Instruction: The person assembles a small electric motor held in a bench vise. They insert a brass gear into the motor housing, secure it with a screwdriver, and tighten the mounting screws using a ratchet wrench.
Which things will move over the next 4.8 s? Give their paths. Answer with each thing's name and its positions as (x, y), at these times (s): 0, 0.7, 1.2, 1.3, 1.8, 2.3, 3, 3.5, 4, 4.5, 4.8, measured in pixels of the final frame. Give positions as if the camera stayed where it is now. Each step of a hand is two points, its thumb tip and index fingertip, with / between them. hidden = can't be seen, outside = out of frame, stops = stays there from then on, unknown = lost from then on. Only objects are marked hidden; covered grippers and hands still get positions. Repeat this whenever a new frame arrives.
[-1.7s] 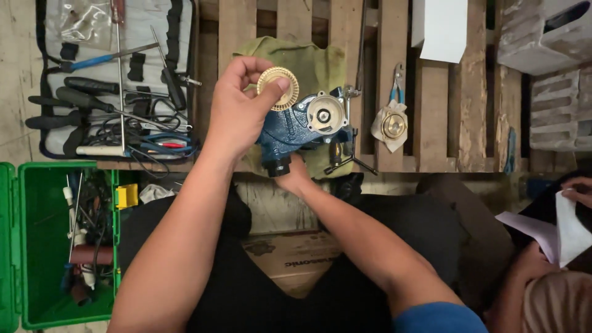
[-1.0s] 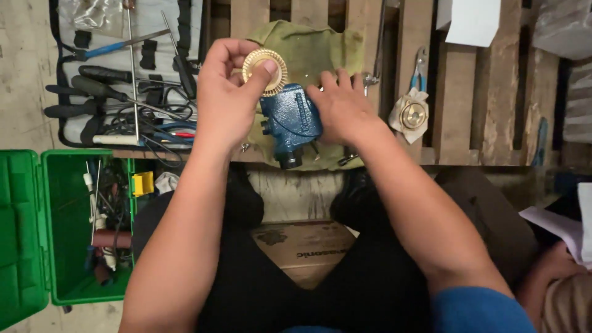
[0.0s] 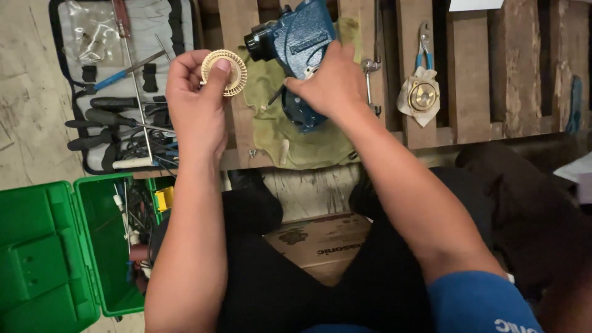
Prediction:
brass gear (impeller): (224, 73) (261, 85) (329, 83) (338, 80) (343, 65) (280, 51) (277, 59) (301, 63) (310, 66) (333, 63) (329, 77)
blue pump motor: (302, 57) (311, 59) (313, 53) stops
left hand: (222, 63)/(210, 57) (264, 75)/(253, 68) (320, 73)/(313, 61) (330, 66)/(323, 55) (340, 76)/(323, 38) (278, 57)/(264, 33) (278, 65)/(264, 40) (302, 70)/(292, 44) (308, 71)/(300, 46) (310, 79)/(312, 49) (314, 89)/(310, 53)
right hand: (285, 80)/(326, 54) (311, 58)/(331, 60) (366, 83)/(361, 71) (360, 84)/(355, 62) (367, 54)/(363, 38) (322, 95)/(317, 84) (319, 91)/(322, 85) (331, 89)/(330, 75) (332, 73)/(328, 70) (346, 58)/(343, 55) (343, 71)/(337, 71)

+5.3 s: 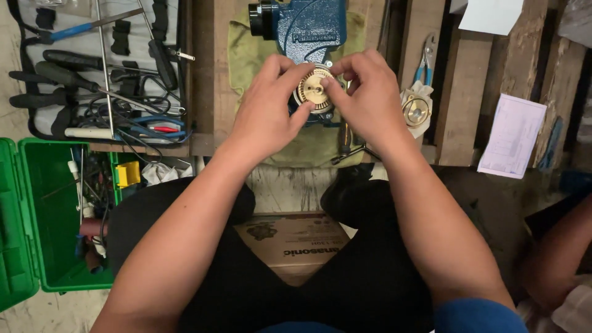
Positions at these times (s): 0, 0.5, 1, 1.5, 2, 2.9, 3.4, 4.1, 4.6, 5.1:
black-handled thin screwdriver: (162, 59) (162, 59) (162, 59) (162, 59) (162, 59) (162, 59) (162, 59) (162, 59) (122, 43) (105, 51)
left hand: (311, 103)/(312, 66) (312, 104)/(312, 66) (312, 95)/(312, 65) (306, 90)/(286, 67) (305, 90)/(288, 69) (182, 18)/(191, 55) (202, 27)/(201, 53) (115, 58)/(115, 59) (123, 56)/(115, 52) (128, 83)/(125, 72)
right hand: (326, 81)/(334, 75) (326, 80)/(334, 78) (324, 81)/(333, 77) (325, 83)/(335, 75) (325, 89)/(331, 79) outside/(579, 69) (473, 34)/(480, 52) (419, 55)/(413, 66) (418, 61)/(417, 74) (425, 65)/(423, 65)

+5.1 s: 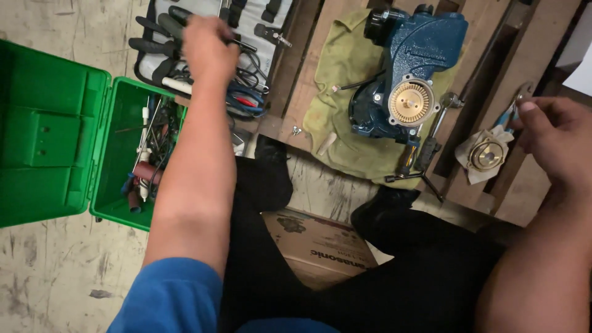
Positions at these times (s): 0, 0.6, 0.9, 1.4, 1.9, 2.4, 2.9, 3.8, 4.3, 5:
ratchet wrench with black grip: (437, 130) (437, 130) (437, 130) (442, 121) (439, 122) (449, 123) outside (577, 81) (566, 83) (464, 117)
black-handled thin screwdriver: (225, 14) (237, 22) stops
left hand: (229, 48)/(230, 38) (244, 64)/(241, 62) (242, 67)/(252, 68) (237, 65)/(244, 58) (244, 62)/(227, 60) (237, 26)/(237, 27) (428, 90)/(427, 85) (422, 87)/(418, 89) (421, 89)/(417, 89) (423, 94)/(424, 89)
right hand: (525, 104)/(521, 104) (471, 128)/(465, 130) (427, 139)/(437, 137) (436, 129)/(439, 139) (429, 129)/(436, 140) (448, 118)/(455, 134) outside (572, 100)/(559, 89) (563, 103)/(553, 93) (461, 141)/(464, 116)

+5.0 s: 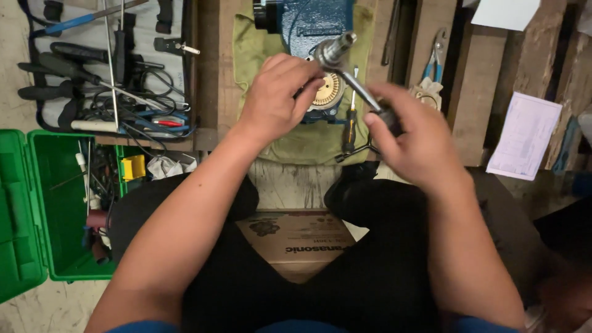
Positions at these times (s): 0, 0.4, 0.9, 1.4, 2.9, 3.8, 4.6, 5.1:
ratchet wrench with black grip: (364, 94) (357, 97) (357, 95) (360, 94) (372, 92) (356, 101) (397, 77) (378, 86)
small metal pin: hidden hidden hidden hidden hidden hidden (319, 74) (325, 89)
right hand: (368, 119)/(367, 92) (358, 117)/(358, 103) (358, 115)/(356, 104) (361, 114)/(359, 107) (373, 114)/(372, 98) (360, 120)/(360, 105) (396, 101)/(390, 91) (382, 109)/(378, 97)

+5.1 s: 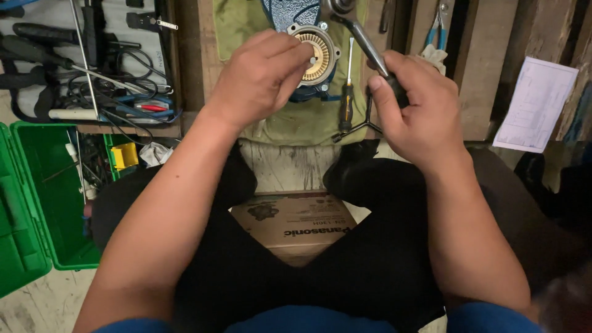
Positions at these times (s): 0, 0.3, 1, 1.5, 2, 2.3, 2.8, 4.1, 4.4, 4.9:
ratchet wrench with black grip: (372, 53) (360, 68) (346, 79) (345, 79) (344, 77) (343, 75) (329, 56) (379, 31) (336, 65) (346, 55)
small metal pin: (313, 60) hidden hidden hidden hidden hidden hidden (308, 35) hidden hidden
left hand: (305, 59)/(312, 52) (309, 61)/(313, 52) (308, 61)/(310, 57) (309, 62)/(309, 60) (309, 61)/(300, 67) (307, 61)/(304, 62) (282, 46)/(287, 40) (305, 46)/(307, 39) (308, 49)/(306, 51) (310, 47)/(309, 40)
right hand: (376, 80)/(372, 66) (367, 95)/(366, 76) (353, 101)/(351, 88) (354, 98)/(352, 83) (353, 98)/(350, 83) (351, 94)/(348, 77) (337, 82)/(337, 84) (377, 67)/(368, 49) (348, 94)/(340, 63) (352, 87)/(345, 63)

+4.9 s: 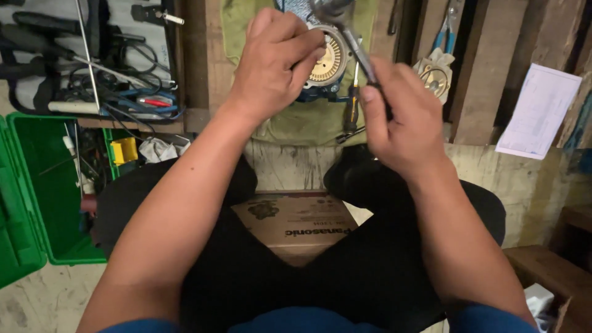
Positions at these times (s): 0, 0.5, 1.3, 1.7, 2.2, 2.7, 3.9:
ratchet wrench with black grip: (362, 57) (353, 58) (350, 59) (353, 58) (373, 39) (337, 56) (364, 58)
left hand: (324, 47)/(323, 40) (324, 49)/(324, 46) (323, 51)/(324, 41) (324, 51)/(324, 45) (320, 48)/(320, 44) (289, 18)/(293, 20) (318, 57)/(317, 48)
right hand: (367, 90)/(360, 65) (363, 88)/(355, 60) (359, 89)/(356, 62) (360, 87)/(358, 63) (367, 71)/(370, 72) (336, 81)/(339, 75) (366, 93)/(363, 85)

